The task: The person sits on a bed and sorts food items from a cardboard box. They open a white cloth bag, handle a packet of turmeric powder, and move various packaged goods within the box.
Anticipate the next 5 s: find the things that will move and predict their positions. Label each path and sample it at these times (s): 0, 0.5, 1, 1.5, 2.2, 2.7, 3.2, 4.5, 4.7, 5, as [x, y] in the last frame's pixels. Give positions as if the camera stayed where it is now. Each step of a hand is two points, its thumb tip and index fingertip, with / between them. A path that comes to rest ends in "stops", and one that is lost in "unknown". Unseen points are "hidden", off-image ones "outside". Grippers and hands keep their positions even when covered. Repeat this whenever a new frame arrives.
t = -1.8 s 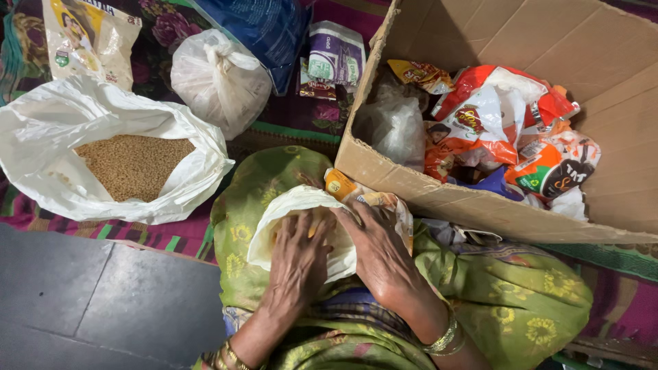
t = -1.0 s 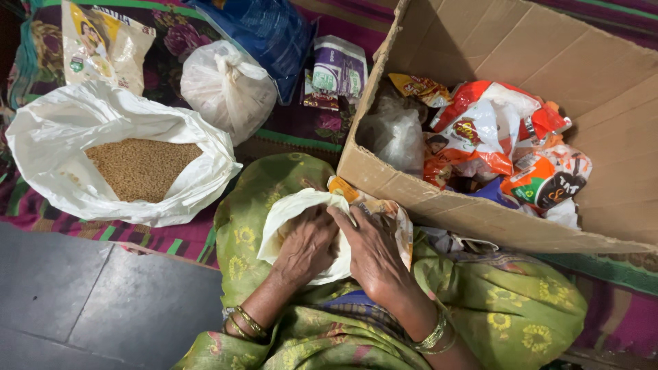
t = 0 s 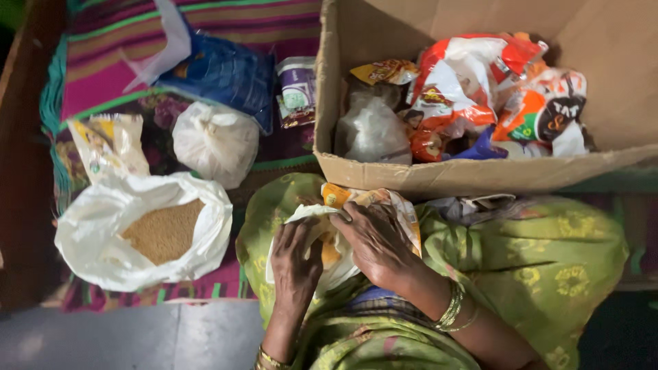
small pale white plastic bag: [317, 250] [332, 245] [326, 245] [324, 243] [311, 250] stops
pale round papad chip: hidden hidden hidden hidden hidden [325, 242] [323, 246] [330, 243] [334, 237] [341, 226]
left hand: [317, 243]/[316, 222] [320, 240]/[310, 217] [296, 242]/[291, 224] [289, 243]/[284, 235] [272, 246]/[275, 238] [270, 245]/[270, 238] [271, 241]/[268, 240] [294, 263]/[285, 252] [287, 263]/[282, 257] [288, 262]/[283, 257]
right hand: [359, 247]/[337, 216] [368, 249]/[353, 217] [367, 252]/[348, 212] [326, 276]/[315, 232] [327, 260]/[311, 236] [331, 240]/[318, 224] [332, 239]/[310, 221] [333, 233]/[325, 222] [337, 229]/[329, 217] [348, 221]/[341, 203]

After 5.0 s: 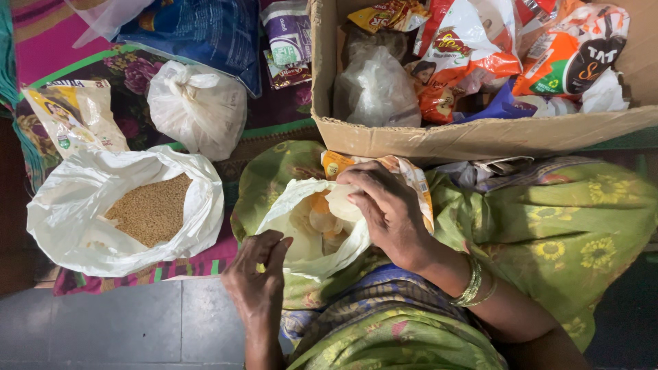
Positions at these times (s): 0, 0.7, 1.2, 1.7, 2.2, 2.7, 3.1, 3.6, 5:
small pale white plastic bag: [311, 228] [304, 223] [305, 230] [306, 230] [307, 228] [307, 228] [308, 231] [307, 212] [328, 221]
pale round papad chip: [343, 203] [341, 204] [324, 216] [310, 226] [314, 239] hidden hidden hidden hidden
left hand: [285, 242]/[279, 237] [338, 232]/[329, 221] [276, 237]/[271, 233] [297, 238]/[290, 232] [300, 243]/[300, 233] [277, 237]/[270, 229] [282, 226]/[262, 204] [272, 177]/[271, 160] [327, 214]/[322, 198]
right hand: [351, 197]/[342, 177] [349, 198]/[340, 180] [330, 230]/[310, 208] [324, 230]/[310, 210] [323, 227]/[306, 222] [328, 224]/[314, 203] [348, 259]/[331, 242] [364, 247]/[336, 243] [376, 225]/[368, 216]

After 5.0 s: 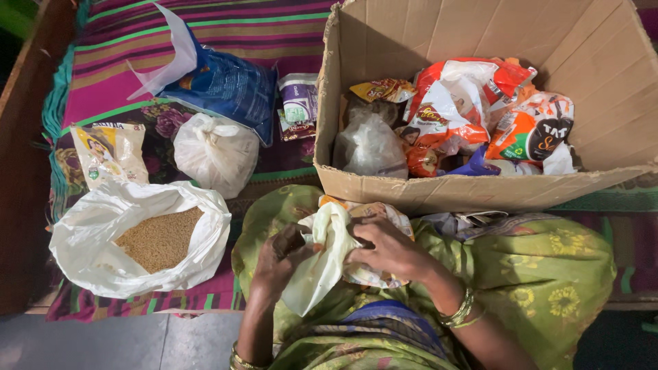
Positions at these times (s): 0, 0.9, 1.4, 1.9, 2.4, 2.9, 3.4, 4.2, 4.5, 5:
small pale white plastic bag: [319, 257] [303, 261] [314, 252] [306, 228] [301, 234] [314, 239] [300, 255] [320, 273] stops
left hand: [319, 250]/[316, 237] [210, 248]/[207, 242] [234, 291]/[231, 232] [289, 245]/[286, 240] [298, 257]/[285, 244] [306, 273]/[285, 242] [255, 280]/[251, 261] [313, 309]/[309, 293] [314, 300]/[307, 289] [302, 345]/[297, 324]
right hand: [362, 264]/[355, 255] [387, 228]/[379, 223] [407, 214]/[393, 207] [389, 214]/[379, 194] [332, 278]/[316, 264] [350, 260]/[348, 234] [356, 258]/[348, 236] [360, 269]/[333, 235] [364, 245]/[355, 246] [394, 249]/[378, 250]

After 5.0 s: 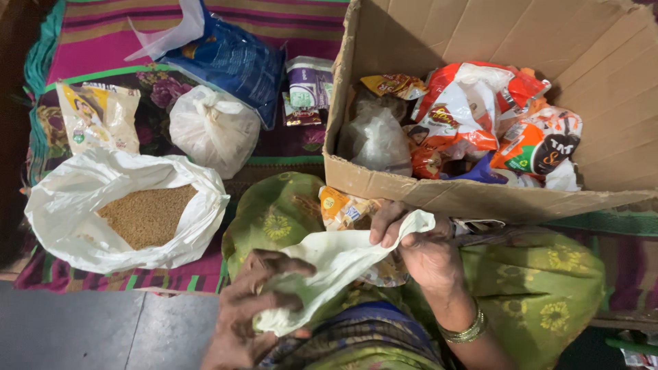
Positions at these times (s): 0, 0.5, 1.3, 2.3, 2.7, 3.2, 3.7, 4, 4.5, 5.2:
small pale white plastic bag: [329, 265] [328, 262] [310, 263] [300, 266] [299, 274] [300, 257] [305, 247] [282, 247] [327, 220] [322, 223]
left hand: [306, 334]/[300, 312] [272, 298]/[271, 288] [323, 275]/[302, 226] [258, 229]/[283, 236] [261, 231]/[282, 237] [311, 314]/[292, 257] [296, 263]/[304, 252] [294, 239]/[305, 230] [349, 192]/[349, 190] [316, 207]/[325, 198]
right hand: [409, 245]/[389, 244] [412, 234]/[394, 243] [372, 223]/[365, 229] [331, 301]/[306, 248] [306, 290]/[296, 276] [339, 238]/[330, 250] [320, 252]/[312, 256] [319, 264]/[314, 260] [355, 227]/[350, 214] [361, 233]/[355, 209]

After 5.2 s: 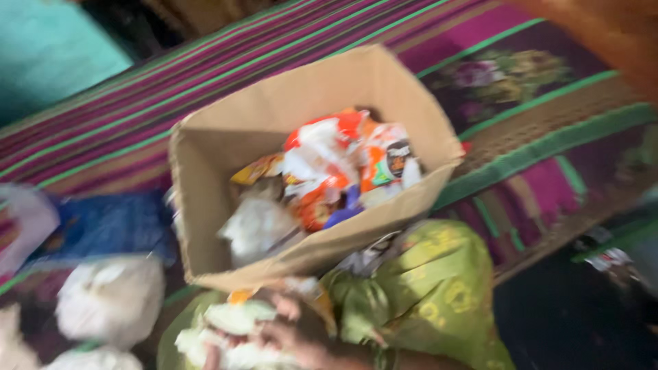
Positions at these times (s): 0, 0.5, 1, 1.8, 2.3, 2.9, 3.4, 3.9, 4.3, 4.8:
small pale white plastic bag: [231, 337] [249, 369] outside outside outside [279, 352] [262, 364] outside outside outside
left hand: [226, 322]/[236, 306] [229, 336]/[236, 338] [179, 354]/[192, 343] [206, 351]/[234, 324] [234, 351]/[243, 326] [273, 351]/[272, 339] [245, 351]/[243, 344] [257, 361]/[248, 347] [259, 362]/[253, 343] [256, 361]/[243, 336]
right hand: [261, 331]/[249, 310] [237, 346]/[226, 325] [241, 359]/outside outside/[256, 365] [265, 344]/[260, 334] [253, 323]/[265, 304] [255, 358]/[220, 339] [264, 350]/[233, 338] [269, 360]/[219, 349] [266, 344]/[242, 334]

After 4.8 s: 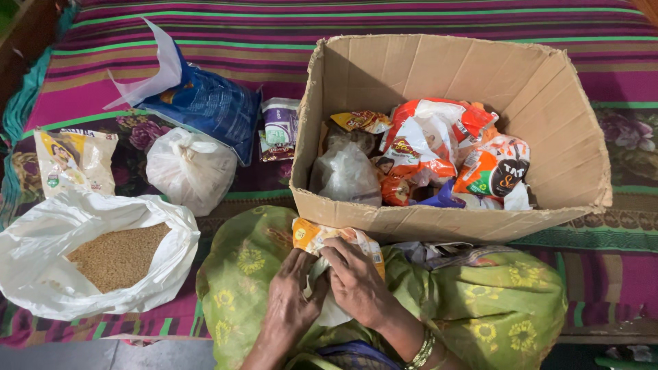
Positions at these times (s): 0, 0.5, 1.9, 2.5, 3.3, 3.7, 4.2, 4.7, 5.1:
small pale white plastic bag: [326, 290] [333, 292] [334, 291] [327, 284] [327, 279] [327, 278] [329, 276] [332, 280] [321, 287]
left hand: [323, 278]/[321, 252] [327, 278]/[320, 250] [331, 292]/[324, 266] [299, 264]/[298, 253] [283, 257]/[279, 243] [294, 259]/[287, 252] [292, 255]/[297, 255] [303, 254]/[312, 254] [274, 266]/[294, 267]
right hand: [336, 268]/[323, 249] [336, 263]/[326, 248] [333, 272]/[340, 274] [331, 273]/[337, 278] [333, 283]/[337, 274] [339, 272]/[342, 258] [333, 265]/[331, 253] [334, 268]/[331, 265] [348, 283]/[340, 281]

